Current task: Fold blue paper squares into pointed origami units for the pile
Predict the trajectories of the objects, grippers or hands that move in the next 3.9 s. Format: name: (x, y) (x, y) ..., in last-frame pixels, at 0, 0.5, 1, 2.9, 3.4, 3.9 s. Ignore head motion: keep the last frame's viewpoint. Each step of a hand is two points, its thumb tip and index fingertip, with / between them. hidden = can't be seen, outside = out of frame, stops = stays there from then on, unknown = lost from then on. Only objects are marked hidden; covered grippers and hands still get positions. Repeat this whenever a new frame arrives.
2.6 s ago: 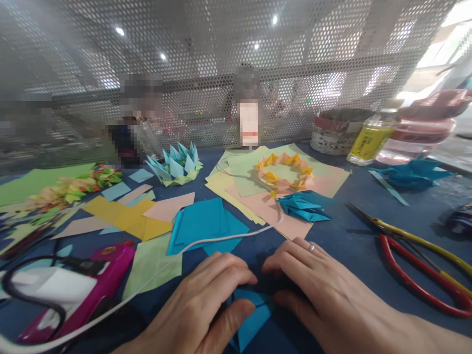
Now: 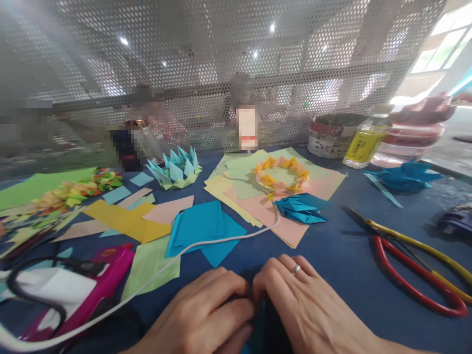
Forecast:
folded blue origami unit: (258, 325) (251, 293) (256, 295) (266, 294) (267, 294) (258, 286)
left hand: (245, 305)/(260, 308) (231, 307)/(260, 305) (246, 315)/(255, 298) (242, 289)/(254, 290) (242, 291)/(269, 291) (268, 324)/(275, 307)
right hand: (284, 319)/(261, 304) (265, 303)/(262, 314) (267, 303)/(279, 324) (292, 306)/(283, 290) (291, 307)/(283, 291) (272, 280)/(274, 275)

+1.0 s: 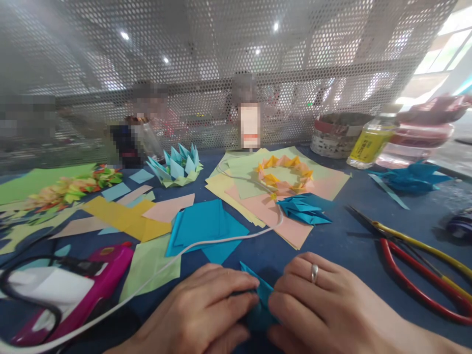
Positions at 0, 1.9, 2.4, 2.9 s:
folded blue origami unit: (260, 299) (270, 297) (271, 297) (262, 289)
left hand: (250, 320)/(260, 302) (245, 291)/(257, 293) (245, 295)/(273, 295) (274, 332)/(280, 312)
right hand: (272, 308)/(284, 329) (296, 311)/(287, 294) (295, 311)/(287, 295) (276, 282)/(278, 278)

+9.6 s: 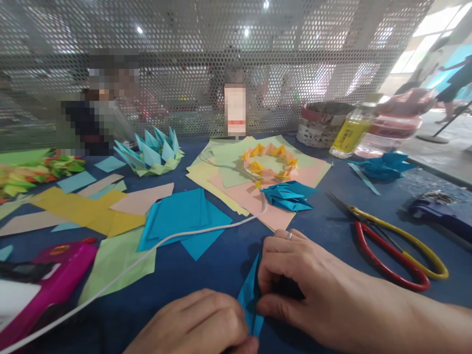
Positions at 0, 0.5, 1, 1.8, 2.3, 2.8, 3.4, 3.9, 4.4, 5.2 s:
folded blue origami unit: (251, 298) (251, 295) (256, 306) (254, 314) (258, 320) (258, 319) (256, 327) (252, 291) (254, 303) (255, 304)
right hand: (261, 301)/(272, 303) (271, 288)/(271, 285) (271, 283)/(268, 287) (272, 280)/(261, 289) (268, 281)/(267, 298) (267, 294)/(267, 310) (261, 317)/(266, 326) (279, 305)/(270, 302) (279, 313)/(269, 310) (283, 317)/(270, 308)

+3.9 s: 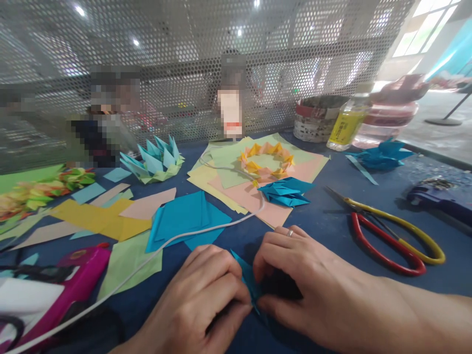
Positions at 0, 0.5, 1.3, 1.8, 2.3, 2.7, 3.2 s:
folded blue origami unit: (249, 282) (252, 294) (253, 295) (255, 298) (259, 309) (260, 313) (256, 308)
left hand: (242, 291)/(243, 313) (240, 289)/(243, 313) (243, 295)/(243, 309) (246, 292)/(243, 305) (248, 289)/(244, 303) (244, 293)/(241, 308) (246, 291)/(245, 305)
right hand: (276, 295)/(267, 291) (276, 302)/(266, 299) (280, 305)/(267, 297) (277, 307)/(268, 297) (262, 283)/(256, 294) (256, 289)/(255, 296) (259, 293)/(269, 303)

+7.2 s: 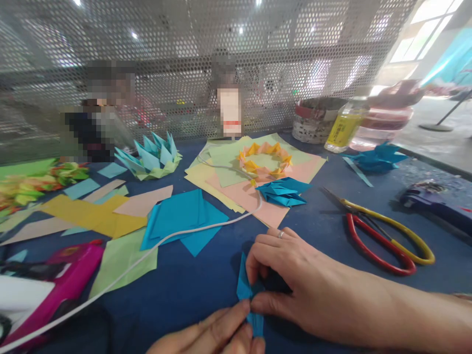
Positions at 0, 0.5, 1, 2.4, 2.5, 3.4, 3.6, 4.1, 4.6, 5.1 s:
folded blue origami unit: (249, 295) (251, 299) (254, 301) (257, 225) (257, 231) (284, 180) (291, 180) stops
blue paper square: (177, 214) (177, 214) (177, 214) (177, 214) (177, 214) (177, 214) (177, 214) (177, 214) (177, 214) (186, 196)
right hand: (257, 304)/(259, 291) (261, 284)/(261, 292) (262, 262)/(258, 267) (271, 230)/(256, 240) (271, 233)/(248, 231) (299, 177)/(298, 193) (308, 175)/(301, 181) (280, 203)/(269, 204) (275, 213)/(263, 214) (276, 220)/(263, 222)

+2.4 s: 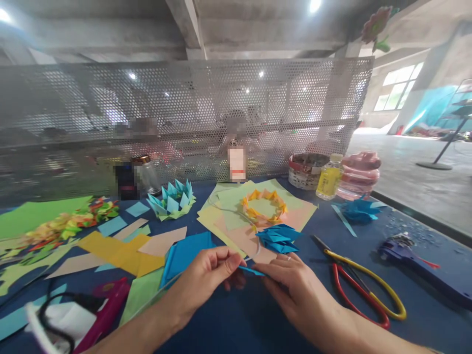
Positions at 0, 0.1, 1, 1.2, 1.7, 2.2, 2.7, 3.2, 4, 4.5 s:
folded blue origami unit: (251, 271) (251, 277) (273, 232) (280, 230) stops
blue paper square: (187, 251) (187, 251) (187, 251) (187, 251) (187, 251) (187, 251) (199, 243) (206, 244) (199, 247) (241, 291)
left hand: (248, 255)/(245, 271) (251, 261)/(244, 270) (230, 240)/(229, 244) (223, 248)/(226, 248) (210, 257)/(206, 243) (207, 255)/(204, 242) (206, 257)/(203, 246) (186, 248)/(195, 250) (199, 246)/(206, 245) (250, 332)/(249, 318)
right hand: (263, 277)/(252, 285) (263, 279)/(245, 276) (284, 231)/(285, 243) (293, 227)/(289, 231) (271, 252)/(263, 251) (267, 261)/(258, 261) (267, 267)/(257, 268) (266, 267)/(256, 267) (266, 273)/(255, 274) (279, 290)/(258, 301)

